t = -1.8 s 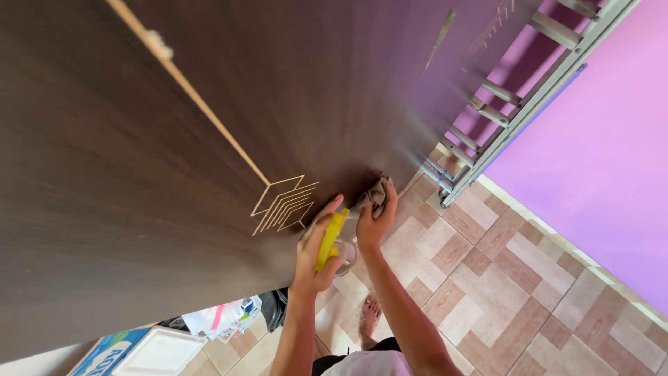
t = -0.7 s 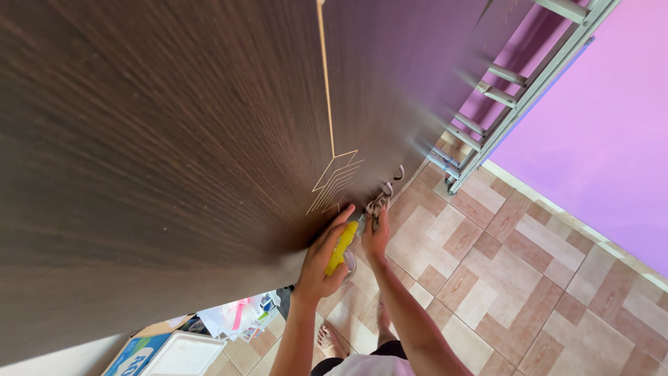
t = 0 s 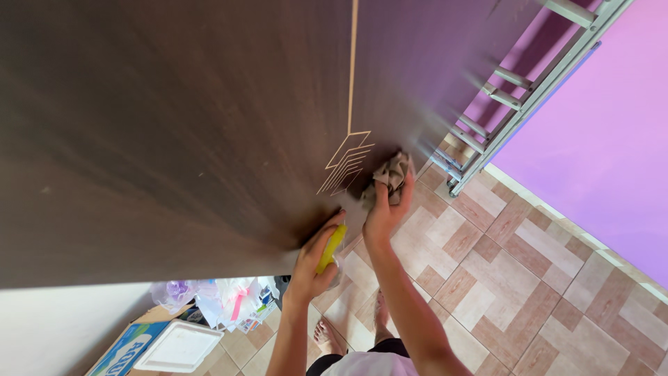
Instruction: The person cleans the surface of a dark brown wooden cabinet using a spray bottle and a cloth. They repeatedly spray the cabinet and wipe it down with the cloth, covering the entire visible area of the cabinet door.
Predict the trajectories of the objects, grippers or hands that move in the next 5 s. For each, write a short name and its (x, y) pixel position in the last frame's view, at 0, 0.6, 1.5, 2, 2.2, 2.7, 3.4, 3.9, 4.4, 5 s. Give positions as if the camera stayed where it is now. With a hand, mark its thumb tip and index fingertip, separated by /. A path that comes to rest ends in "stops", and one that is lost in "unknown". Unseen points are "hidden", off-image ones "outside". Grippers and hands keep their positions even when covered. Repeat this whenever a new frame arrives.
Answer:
clear spray bottle with yellow trigger: (333, 254) (313, 274) (285, 297) (276, 316) (272, 319) (267, 323) (251, 330) (253, 334) (250, 336) (255, 331)
beige cleaning cloth: (389, 178) (372, 205) (361, 197) (357, 223) (353, 232) (335, 236) (321, 250) (316, 269) (309, 260) (338, 238)
left hand: (330, 262)/(338, 226) (309, 283)/(318, 244) (284, 306)/(281, 266) (276, 325)/(276, 282) (271, 327)/(274, 281) (266, 331)/(272, 268) (243, 341)/(257, 278) (248, 344)/(261, 286) (243, 350)/(258, 288) (254, 344)/(260, 292)
right hand: (381, 183)/(402, 167) (361, 210)/(381, 200) (357, 219)/(370, 197) (337, 235)/(361, 223) (337, 238)/(358, 226) (354, 239)/(356, 215) (311, 258)/(323, 246) (322, 254)/(330, 245) (312, 262)/(329, 234) (311, 252)/(322, 240)

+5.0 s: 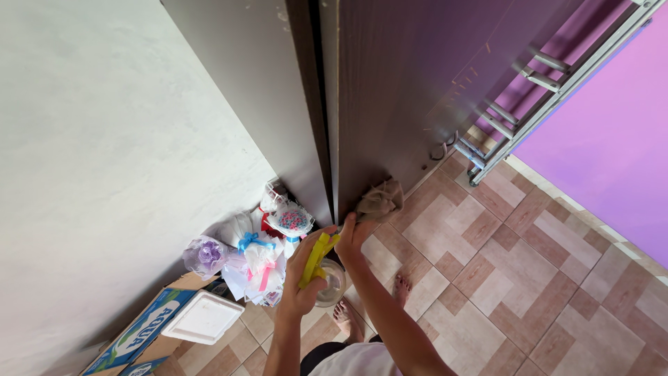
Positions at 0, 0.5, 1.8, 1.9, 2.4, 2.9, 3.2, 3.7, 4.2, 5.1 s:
clear spray bottle with yellow trigger: (324, 272) (330, 270) (340, 262) (341, 258) (353, 252) (369, 248) (376, 244) (370, 247) (341, 273) (246, 342)
beige cleaning cloth: (379, 201) (377, 210) (388, 183) (387, 183) (376, 203) (406, 172) (411, 157) (436, 126) (415, 151) (286, 266)
left hand: (322, 284)/(326, 235) (330, 280)/(337, 231) (340, 268)/(343, 230) (340, 267)/(342, 228) (352, 260)/(354, 220) (368, 255)/(370, 217) (373, 249)/(374, 211) (368, 255)/(369, 214) (340, 287)/(341, 241) (231, 359)/(259, 306)
right hand: (353, 215)/(362, 204) (373, 204)/(381, 202) (367, 204)/(385, 184) (366, 200)/(385, 185) (379, 192)/(388, 188) (420, 185)/(408, 166) (396, 181)/(394, 170) (405, 147)/(432, 120) (372, 182)/(383, 161) (274, 306)/(265, 287)

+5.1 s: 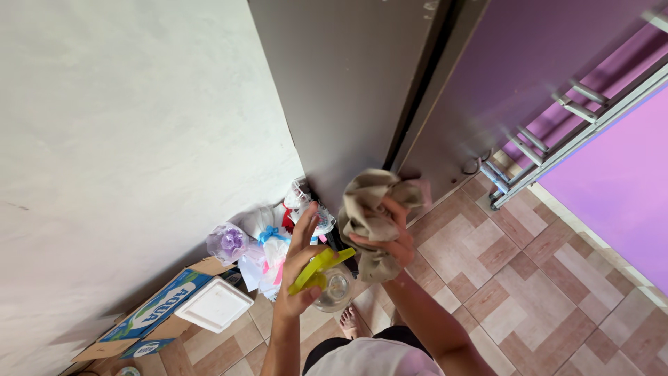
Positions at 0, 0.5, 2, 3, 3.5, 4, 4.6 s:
clear spray bottle with yellow trigger: (327, 279) (323, 286) (366, 248) (352, 199) (342, 169) (347, 187) (363, 187)
beige cleaning cloth: (374, 214) (333, 224) (320, 215) (294, 177) (278, 163) (283, 154) (358, 97)
left hand: (318, 288)/(335, 253) (321, 303)/(332, 254) (361, 255)/(335, 220) (308, 195)/(267, 177) (273, 168)/(267, 156) (273, 153)/(269, 142) (359, 125)/(346, 95)
right hand: (359, 248)/(352, 231) (353, 229)/(330, 234) (377, 275)/(357, 216) (351, 189)/(357, 162) (344, 157)/(346, 141) (355, 178)/(353, 168) (366, 180)/(366, 171)

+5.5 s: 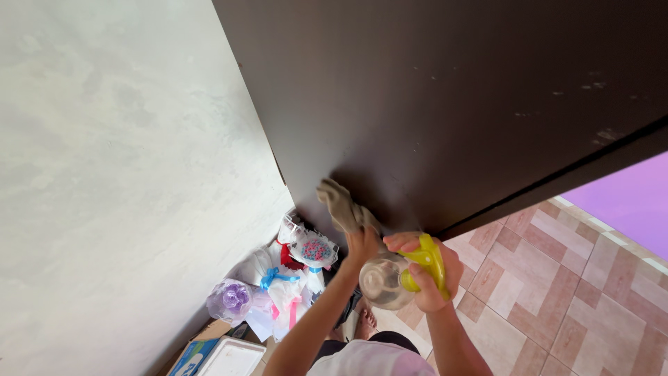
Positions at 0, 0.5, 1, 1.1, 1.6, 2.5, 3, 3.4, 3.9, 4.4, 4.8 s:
clear spray bottle with yellow trigger: (404, 277) (408, 285) (428, 292) (430, 295) (446, 303) (425, 306) (358, 275) (322, 244) (317, 244) stops
beige cleaning cloth: (344, 208) (349, 145) (341, 200) (331, 183) (412, 196) (344, 156) (299, 157) (284, 168) (253, 182) (229, 80) (216, 99)
left hand: (371, 223)/(368, 216) (374, 162)/(348, 129) (357, 212)/(348, 191) (348, 190)/(342, 177) (448, 219)/(441, 198) (371, 169)/(319, 117) (315, 172)/(301, 153) (299, 188)/(291, 169) (220, 185)/(228, 167) (277, 126)/(234, 77) (237, 122)/(213, 87)
right hand: (413, 267)/(405, 250) (414, 275)/(407, 258) (441, 285)/(433, 267) (442, 290)/(433, 271) (465, 301)/(456, 279) (432, 299)/(422, 278) (360, 270)/(356, 250) (317, 235)/(314, 218) (315, 225)/(309, 217) stops

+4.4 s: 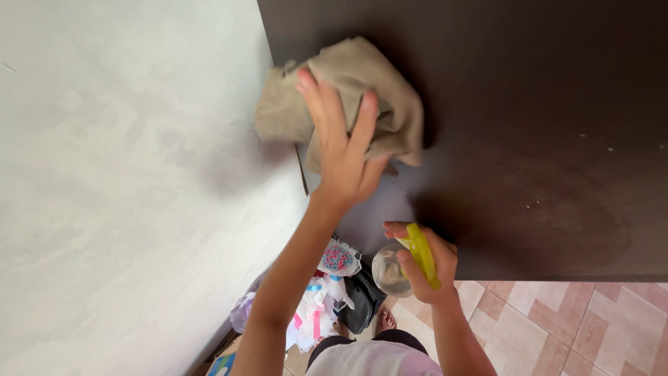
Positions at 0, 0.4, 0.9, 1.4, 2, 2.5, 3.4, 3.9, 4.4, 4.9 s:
clear spray bottle with yellow trigger: (405, 265) (410, 266) (407, 264) (405, 264) (410, 269) (409, 268) (413, 269) (414, 269) (430, 281) (470, 311)
beige cleaning cloth: (344, 104) (310, 118) (331, 187) (382, 138) (347, 193) (354, 230) (322, 119) (335, 194) (367, 182) (423, 156)
left hand: (383, 150)/(355, 102) (327, 140)/(311, 106) (333, 188)/(306, 169) (402, 176)/(383, 123) (369, 207)/(356, 188) (355, 230)/(359, 225) (345, 130)/(309, 102) (335, 190)/(312, 176) (371, 193)/(375, 178) (456, 188)/(439, 152)
right hand: (401, 248)/(399, 234) (403, 253)/(401, 239) (399, 254)/(398, 240) (398, 254)/(396, 239) (403, 260)/(400, 247) (403, 256)/(396, 243) (407, 256)/(403, 241) (406, 256)/(402, 242) (423, 269)/(418, 255) (465, 298)/(460, 279)

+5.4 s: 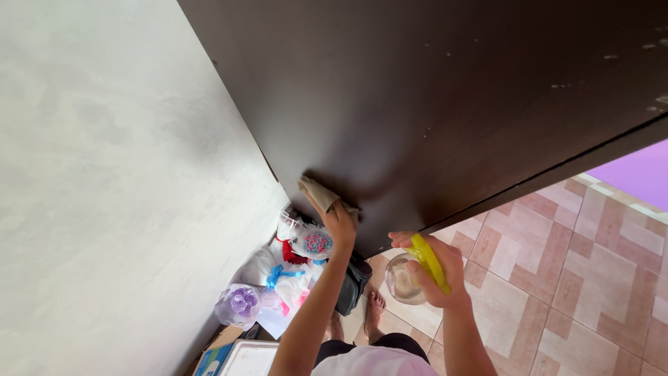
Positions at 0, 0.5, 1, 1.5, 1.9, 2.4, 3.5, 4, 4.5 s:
clear spray bottle with yellow trigger: (416, 274) (426, 278) (427, 279) (422, 280) (417, 275) (416, 274) (455, 287) (470, 300) (476, 305)
beige cleaning cloth: (325, 196) (314, 176) (394, 169) (352, 222) (341, 215) (291, 175) (386, 154) (349, 176) (422, 171)
left hand: (335, 200)/(312, 189) (326, 185)/(310, 154) (436, 201)/(443, 182) (375, 232)/(359, 213) (362, 226)/(357, 213) (323, 180)/(287, 156) (442, 202)/(441, 161) (373, 196)/(355, 166) (485, 248)/(489, 184)
right hand: (411, 260)/(404, 244) (420, 265)/(413, 248) (425, 269)/(419, 250) (416, 268)/(409, 250) (411, 265)/(404, 249) (426, 268)/(424, 247) (461, 279)/(458, 258) (475, 291)/(470, 269) (484, 299)/(481, 273)

